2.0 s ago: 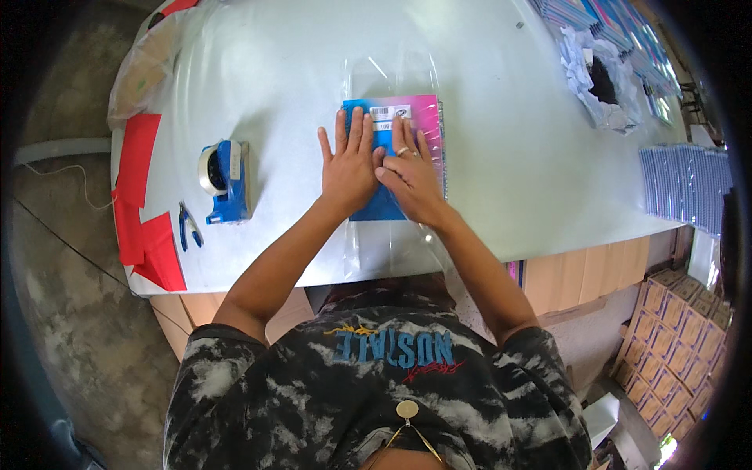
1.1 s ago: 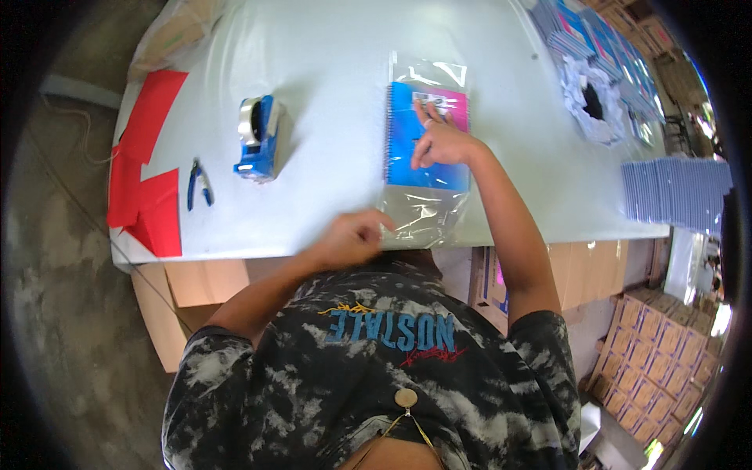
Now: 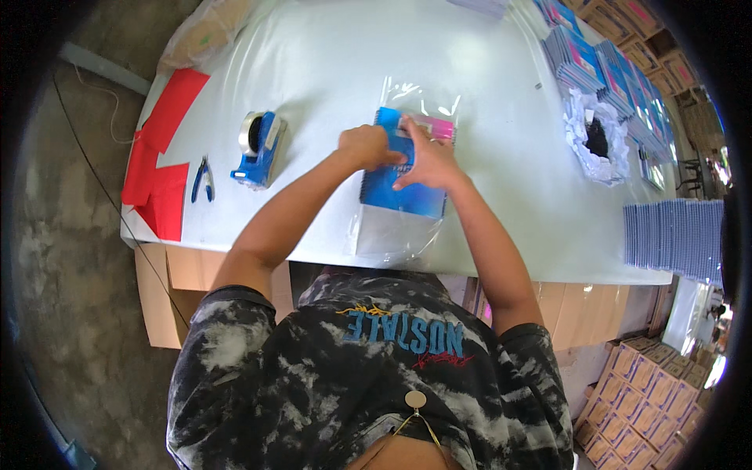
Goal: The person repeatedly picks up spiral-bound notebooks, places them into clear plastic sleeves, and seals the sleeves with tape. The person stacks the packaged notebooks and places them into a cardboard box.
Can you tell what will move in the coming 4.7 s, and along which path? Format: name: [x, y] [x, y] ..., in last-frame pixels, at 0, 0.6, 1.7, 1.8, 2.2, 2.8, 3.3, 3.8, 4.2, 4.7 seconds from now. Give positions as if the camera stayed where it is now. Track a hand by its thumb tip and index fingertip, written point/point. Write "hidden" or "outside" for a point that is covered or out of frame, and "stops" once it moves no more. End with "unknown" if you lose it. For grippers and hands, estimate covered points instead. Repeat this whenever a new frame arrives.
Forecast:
bundle of spiral notebooks in clear plastic wrap: [409, 164] [418, 134] [413, 135] [412, 134] [412, 132] [413, 142] [417, 138] [410, 137] [411, 141] [416, 141]
left hand: [399, 165]/[371, 161] [377, 136]/[361, 109] [408, 64]/[377, 30] [418, 82]/[412, 63] [395, 161]/[409, 142] [237, 165]/[247, 176] [323, 115]/[350, 137] [347, 163]/[329, 167] [244, 164]/[251, 173] [335, 121]/[361, 138]
right hand: [400, 187]/[410, 118] [445, 148]/[474, 111] [422, 146]/[411, 120] [420, 145]/[409, 122] [424, 141]/[419, 138] [428, 142]/[429, 149] [426, 143]/[428, 150] [428, 150]/[400, 124] [430, 148]/[401, 124] [434, 149]/[424, 112]

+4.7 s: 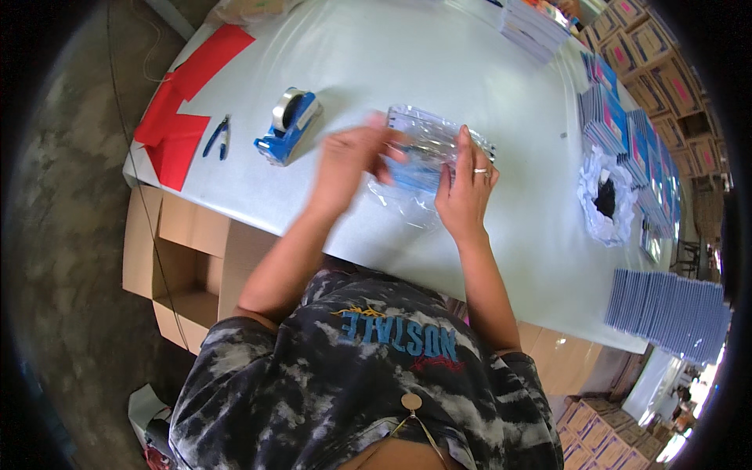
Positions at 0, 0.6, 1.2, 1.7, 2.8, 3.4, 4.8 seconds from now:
bundle of spiral notebooks in clear plastic wrap: [435, 155] [434, 152] [426, 156] [436, 153] [425, 147] [421, 147] [417, 154]
left hand: [365, 114]/[385, 138] [444, 232]/[434, 241] [408, 109]/[400, 107] [372, 62]/[371, 55] [442, 163]/[442, 126] outside [239, 160]/[242, 167]
right hand: [450, 167]/[450, 130] [403, 146]/[416, 103] [466, 125]/[470, 124] [419, 265]/[424, 233] [440, 173]/[454, 147] [423, 167]/[424, 141] [430, 171]/[430, 182]

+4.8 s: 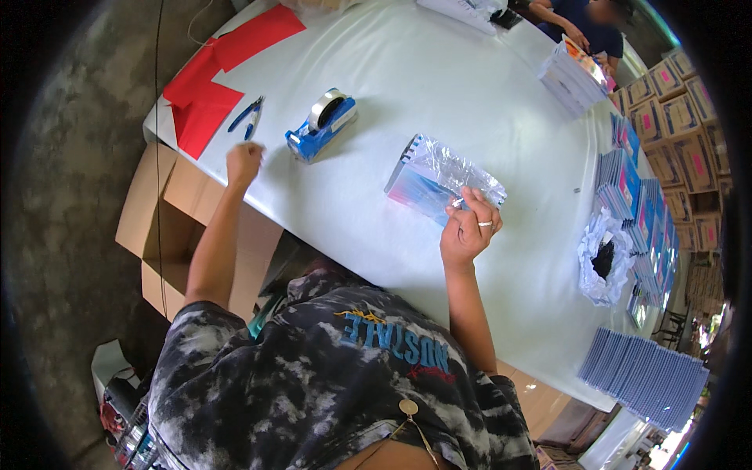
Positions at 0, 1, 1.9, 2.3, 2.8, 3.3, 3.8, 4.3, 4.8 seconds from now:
bundle of spiral notebooks in clear plastic wrap: [443, 183] [413, 216] [635, 378] hidden [693, 386] [693, 386] hidden hidden hidden
open brown cardboard box: [190, 239] [190, 239] [190, 239] [190, 239] [190, 239] [190, 239] [190, 239] [143, 300] outside
left hand: [268, 143]/[269, 151] [377, 181]/[394, 203] [655, 375]/[657, 360] unknown
right hand: [452, 202]/[450, 213] [427, 234]/[426, 203] [544, 425]/[569, 429] [517, 427]/[531, 429] [456, 404]/[463, 402] [450, 383]/[453, 381] [365, 283]/[361, 259] [395, 262]/[401, 235] [390, 253]/[390, 232]

